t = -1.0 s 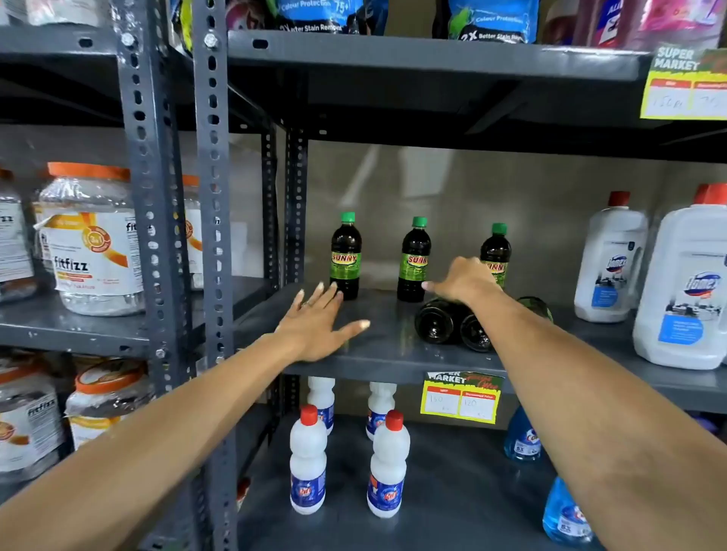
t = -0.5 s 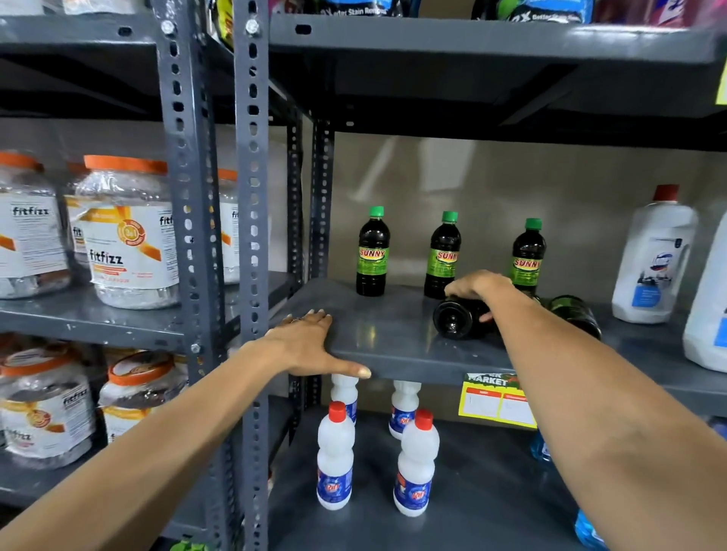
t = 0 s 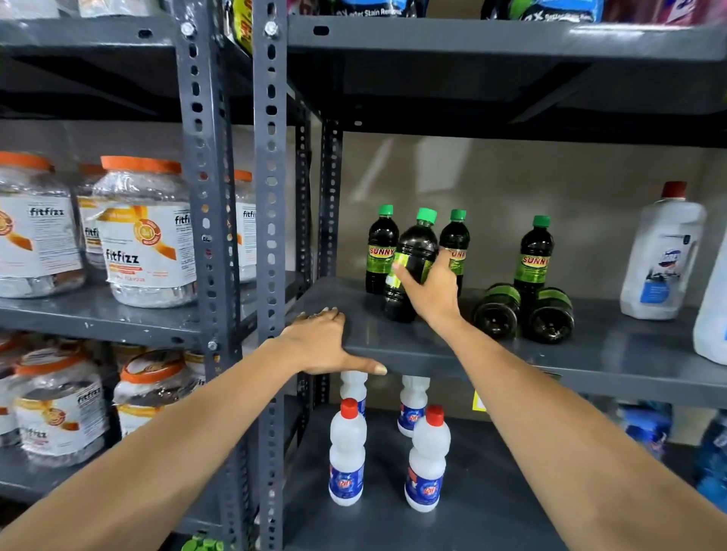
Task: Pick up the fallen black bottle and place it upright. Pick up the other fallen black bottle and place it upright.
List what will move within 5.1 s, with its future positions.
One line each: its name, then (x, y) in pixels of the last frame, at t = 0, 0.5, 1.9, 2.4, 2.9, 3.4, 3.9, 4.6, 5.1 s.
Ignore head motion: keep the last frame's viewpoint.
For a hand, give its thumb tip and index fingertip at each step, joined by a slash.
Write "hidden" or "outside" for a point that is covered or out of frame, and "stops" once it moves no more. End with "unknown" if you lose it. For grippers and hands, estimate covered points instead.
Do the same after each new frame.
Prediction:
black Sunny bottle with green cap: (410, 268) (387, 268) (377, 267) stops
black Sunny bottle with green cap: (498, 310) (498, 310) (498, 310) (498, 310) (498, 310) (511, 316) (488, 281) (475, 273) (471, 273)
left hand: (383, 370)/(342, 315) (385, 367)/(349, 315) (384, 367)/(339, 319) (384, 369)/(347, 318) (392, 367)/(362, 319) (459, 374)/(415, 334) (458, 388)/(429, 323) stops
right hand: (395, 266)/(429, 255) (376, 288)/(397, 270) (372, 304)/(386, 280) (372, 299)/(391, 276) (408, 268)/(417, 256) (485, 289)/(521, 298) (476, 271)/(491, 284) (467, 309)/(486, 274) (464, 311)/(481, 277)

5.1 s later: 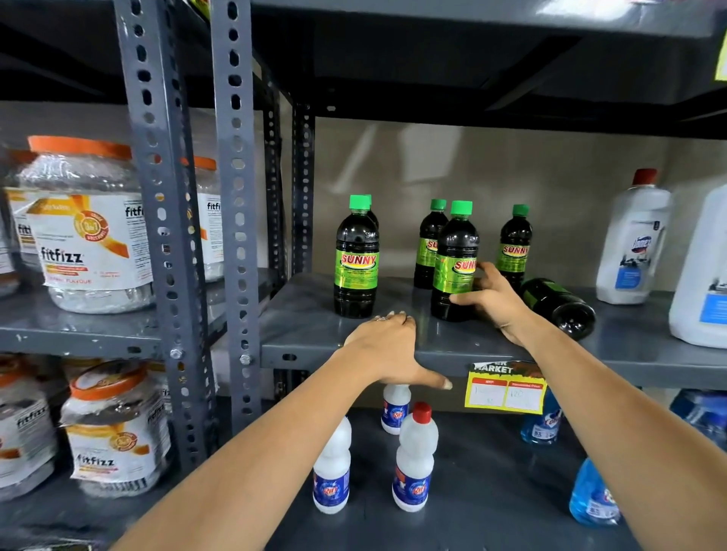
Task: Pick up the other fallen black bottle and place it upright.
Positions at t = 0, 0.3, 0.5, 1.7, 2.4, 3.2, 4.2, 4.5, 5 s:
black Sunny bottle with green cap: (558, 308) (558, 308) (558, 308) (590, 302) (577, 266) stops
left hand: (450, 384)/(411, 319) (450, 383)/(412, 317) (450, 383)/(411, 319) (520, 377)/(489, 324) (523, 371)/(493, 318) (524, 373)/(492, 321) (529, 359)/(496, 327) (458, 297)/(422, 286) (481, 304)/(451, 284)
right hand: (449, 304)/(465, 268) (443, 304)/(463, 271) (444, 305)/(454, 279) (548, 287)/(566, 297) (541, 292)/(569, 271) (540, 297)/(564, 272) (535, 301)/(561, 278) (535, 300)/(561, 277) (538, 304)/(566, 281)

